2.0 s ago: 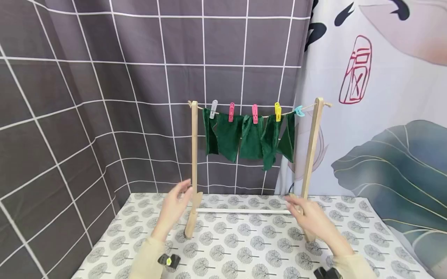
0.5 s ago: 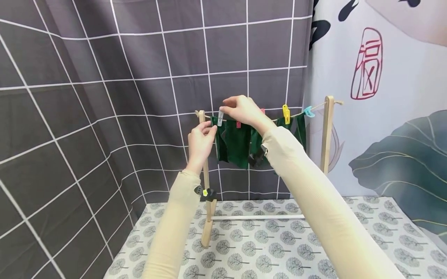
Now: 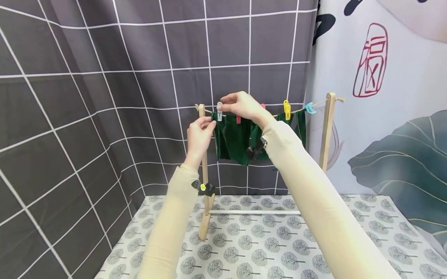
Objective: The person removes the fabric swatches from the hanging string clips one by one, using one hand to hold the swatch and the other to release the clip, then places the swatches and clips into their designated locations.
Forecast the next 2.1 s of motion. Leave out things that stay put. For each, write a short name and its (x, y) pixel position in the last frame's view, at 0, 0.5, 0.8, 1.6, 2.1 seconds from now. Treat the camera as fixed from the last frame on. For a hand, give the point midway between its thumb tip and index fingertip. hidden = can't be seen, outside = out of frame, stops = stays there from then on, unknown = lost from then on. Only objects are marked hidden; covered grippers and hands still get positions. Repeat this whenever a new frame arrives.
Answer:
gray clothespin: (219, 112) (220, 112) (221, 111) (231, 95) (247, 123)
rectangular green fabric swatch: (220, 138) (220, 138) (221, 137) (216, 135) (219, 151)
left hand: (217, 120) (216, 117) (217, 117) (211, 115) (215, 131)
right hand: (221, 104) (221, 104) (223, 104) (237, 86) (254, 115)

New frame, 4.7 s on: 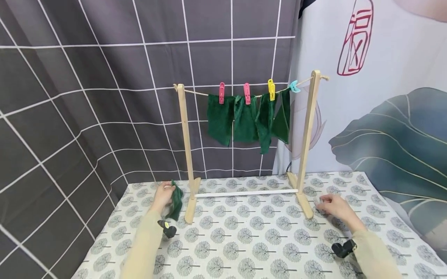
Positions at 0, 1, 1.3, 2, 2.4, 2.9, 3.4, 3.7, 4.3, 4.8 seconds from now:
rectangular green fabric swatch: (175, 202) (184, 201) (183, 203) (183, 207) stops
left hand: (174, 187) (186, 191) (185, 192) (179, 191) (183, 180) (191, 162) (199, 144) (202, 127) (210, 110) (214, 108)
right hand: (324, 203) (322, 204) (322, 204) (325, 201) (316, 190) (298, 171) (277, 139) (264, 116) (243, 96) (230, 87)

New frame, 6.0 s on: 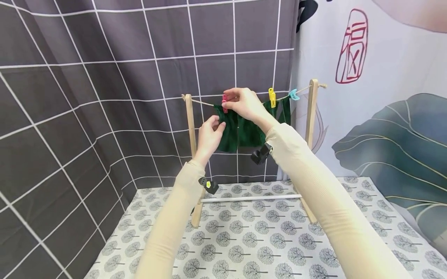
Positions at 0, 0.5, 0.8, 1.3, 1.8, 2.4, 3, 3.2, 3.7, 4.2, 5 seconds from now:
red-pink clothespin: (225, 104) (226, 104) (226, 104) (229, 99) (238, 94) (260, 97) (295, 113) (307, 119) (329, 135) (339, 149) (342, 184)
pointed green fabric swatch: (228, 129) (226, 130) (226, 129) (224, 128) (223, 128) (213, 139) (208, 151) (199, 153) (172, 159) (163, 175) (163, 198)
left hand: (227, 120) (226, 120) (225, 121) (222, 119) (218, 120) (213, 123) (210, 134) (202, 135) (170, 144) (160, 166) (162, 186)
right hand: (226, 98) (226, 98) (228, 97) (232, 92) (243, 86) (267, 88) (299, 103) (311, 109) (334, 125) (344, 140) (347, 178)

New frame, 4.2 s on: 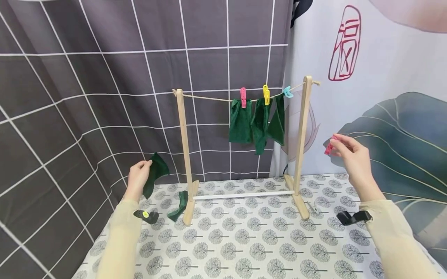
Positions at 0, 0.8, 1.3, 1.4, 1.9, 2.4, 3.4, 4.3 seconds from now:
red-pink clothespin: (330, 146) (333, 181) (331, 196) (331, 198) (327, 207) (327, 211) stops
pointed green fabric swatch: (154, 172) (154, 195) (159, 203) (160, 204) (164, 205) stops
left hand: (151, 163) (153, 183) (158, 189) (159, 190) (165, 193) (169, 198) stops
right hand: (336, 138) (337, 174) (335, 190) (335, 192) (331, 201) stops

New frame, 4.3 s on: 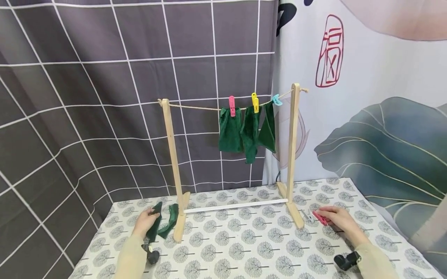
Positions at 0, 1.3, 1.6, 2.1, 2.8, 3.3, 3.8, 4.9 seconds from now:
left hand: (159, 214) (153, 158) (163, 141) (199, 129) (226, 126) (225, 121) (230, 119) (232, 121)
right hand: (324, 209) (317, 160) (313, 139) (292, 106) (250, 98) (238, 96) (234, 95) (232, 100)

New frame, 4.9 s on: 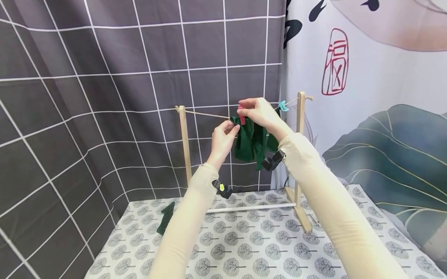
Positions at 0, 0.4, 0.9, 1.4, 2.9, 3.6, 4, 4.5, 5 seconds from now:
pink clothespin: (242, 115) (242, 116) (242, 117) (242, 116) (254, 108) (298, 110) (335, 117) (354, 144) (362, 179)
tapered green fabric swatch: (244, 141) (244, 141) (243, 141) (242, 141) (235, 143) (185, 141) (153, 151) (140, 171) (142, 196)
left hand: (241, 125) (239, 125) (239, 125) (239, 126) (233, 128) (183, 124) (149, 135) (137, 157) (139, 180)
right hand: (241, 107) (241, 108) (240, 109) (241, 108) (257, 98) (303, 98) (340, 105) (357, 136) (365, 170)

